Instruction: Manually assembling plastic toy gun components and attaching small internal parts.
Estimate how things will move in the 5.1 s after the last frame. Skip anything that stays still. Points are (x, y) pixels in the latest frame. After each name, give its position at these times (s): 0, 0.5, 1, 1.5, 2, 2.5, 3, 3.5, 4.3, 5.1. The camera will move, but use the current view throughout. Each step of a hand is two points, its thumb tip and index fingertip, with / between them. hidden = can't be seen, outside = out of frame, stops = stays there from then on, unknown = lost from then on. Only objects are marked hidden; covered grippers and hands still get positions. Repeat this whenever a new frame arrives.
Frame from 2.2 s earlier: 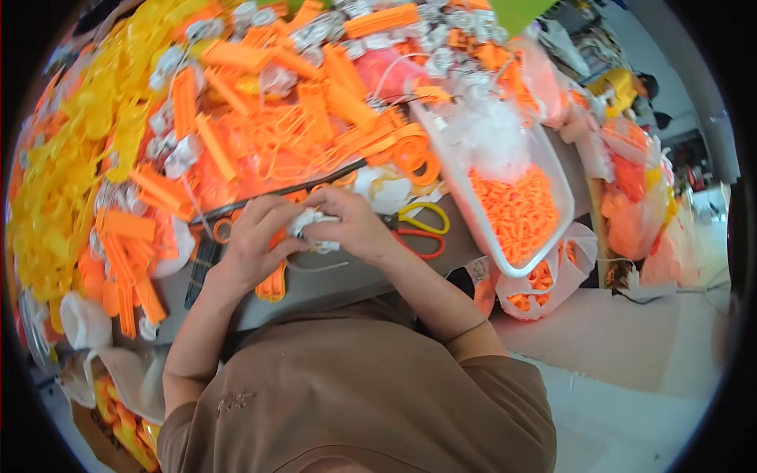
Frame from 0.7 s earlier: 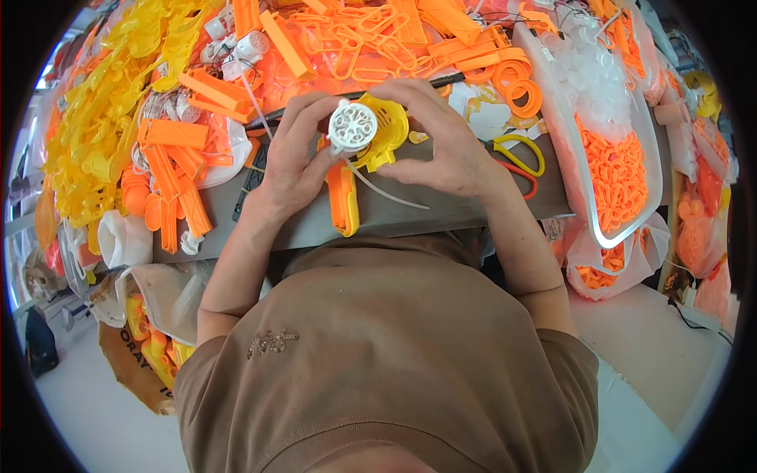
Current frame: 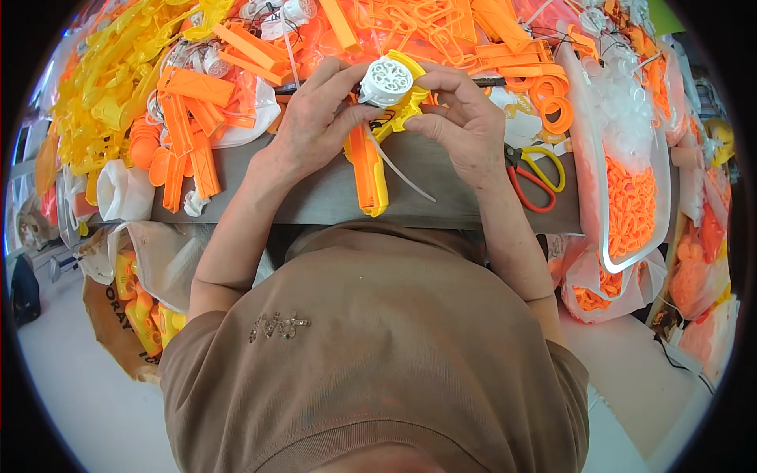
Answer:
yellow toy gun shell with orange grip insert: (369, 144) (369, 147) (373, 155) (384, 187) (383, 157) (369, 140) stops
white motor mechanism with tube: (386, 83) (379, 84) (382, 89) (434, 124) (419, 113) stops
scissors with red and yellow handles: (528, 170) (528, 170) (528, 170) (528, 170) (528, 170) (522, 163) (518, 229) (454, 270) (480, 274) (522, 172)
left hand: (370, 112)/(374, 68) (366, 118)/(369, 73) (365, 122)/(374, 77) (413, 145)/(420, 109) (388, 189)/(392, 146) (403, 263)/(401, 241) (418, 233)/(424, 247) (419, 238)/(423, 250) (408, 252)/(409, 253) (131, 149)/(124, 149)
right hand: (410, 121)/(416, 81) (392, 132)/(434, 67) (383, 137)/(423, 84) (436, 156)/(454, 117) (420, 231)/(435, 217) (542, 191)/(545, 167) (508, 256)/(523, 210) (439, 292)/(449, 252) (460, 276)/(470, 240) (429, 223)/(443, 195)

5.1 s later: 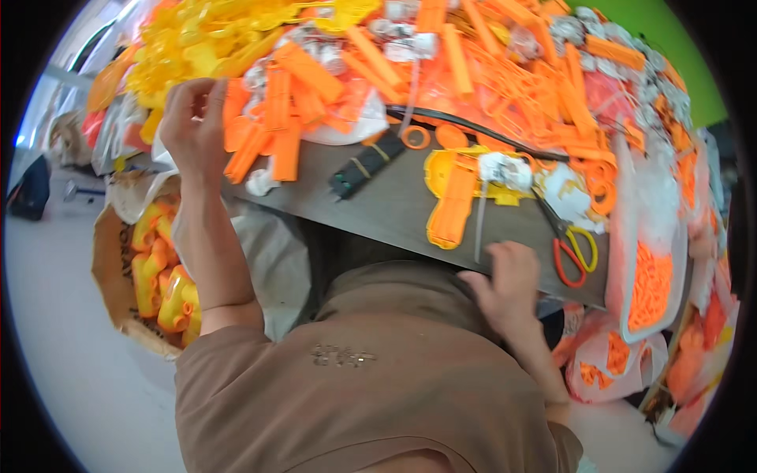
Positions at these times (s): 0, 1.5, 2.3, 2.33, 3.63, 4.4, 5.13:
translucent round plastic cap: hidden hidden (504, 199) (504, 200) (493, 216) (489, 235) (481, 193)
left hand: (225, 99)/(217, 95) (511, 230)/(512, 222) (502, 206)/(502, 203) (499, 204)/(499, 202) (492, 208)/(496, 205) (503, 249)/(522, 222) (498, 214)/(506, 166)
right hand: (481, 272)/(501, 248) (638, 221)/(637, 221) (531, 206)/(514, 179) (530, 205)/(511, 178) (507, 225)/(526, 205) (505, 236)/(503, 225) (566, 222)/(558, 217)

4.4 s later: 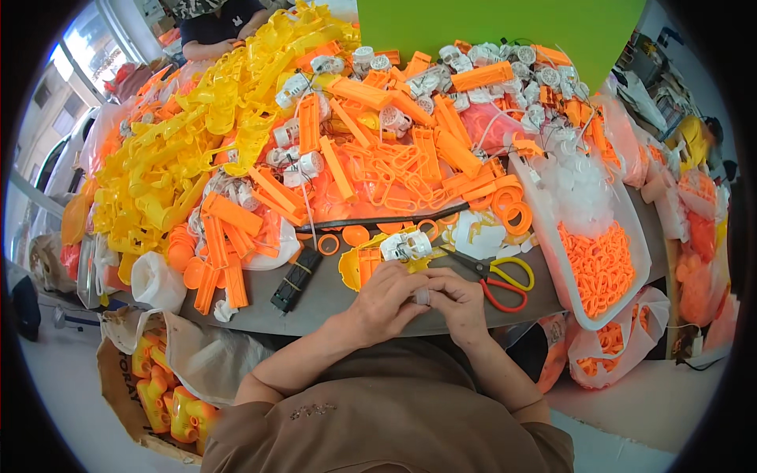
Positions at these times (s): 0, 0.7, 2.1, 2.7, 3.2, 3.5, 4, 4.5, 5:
yellow toy gun shell with orange grip insert: (365, 263) (365, 263) (369, 303) (367, 306) (373, 297) (379, 280) stops
translucent round plastic cap: (422, 297) (411, 265) hidden hidden (421, 271) stops
left hand: (424, 308)/(426, 283) (412, 281)/(404, 239) (405, 265)/(419, 256) (405, 263)/(413, 254) (381, 265)/(398, 253) (362, 291)/(353, 255) (383, 302)/(370, 259) (382, 293)/(359, 244) (381, 293)/(359, 247)
right hand: (425, 296)/(420, 288) (480, 260)/(470, 259) (429, 273)/(416, 262) (426, 280)/(414, 261) (435, 285)/(424, 265) (454, 276)/(449, 255) (432, 282)/(450, 247) (585, 241)/(588, 235) (597, 231)/(594, 228)

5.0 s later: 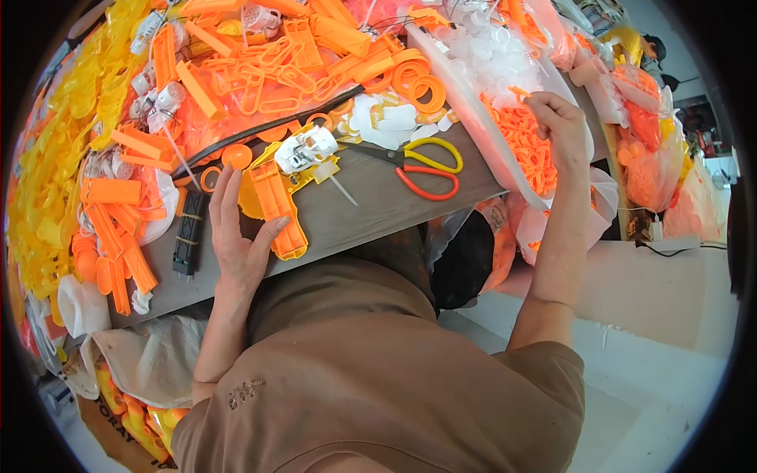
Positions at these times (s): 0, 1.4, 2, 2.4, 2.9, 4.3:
small orange trigger piece: (519, 92) (301, 203) (305, 199) (305, 196) (306, 197) (293, 216)
black battery pack with rubber bands: (189, 231) (189, 231) (189, 231) (187, 224) (199, 137) (221, 155)
left hand: (282, 216)/(239, 171) (292, 221)/(290, 184) (269, 216)/(254, 175) (197, 247)/(173, 223) (219, 134)/(219, 130) (251, 174)/(225, 153)
right hand: (528, 102)/(523, 100) (307, 210)/(313, 201) (318, 216)/(308, 196) (308, 271)/(288, 226) (305, 258)/(285, 227) (302, 262)/(281, 233)

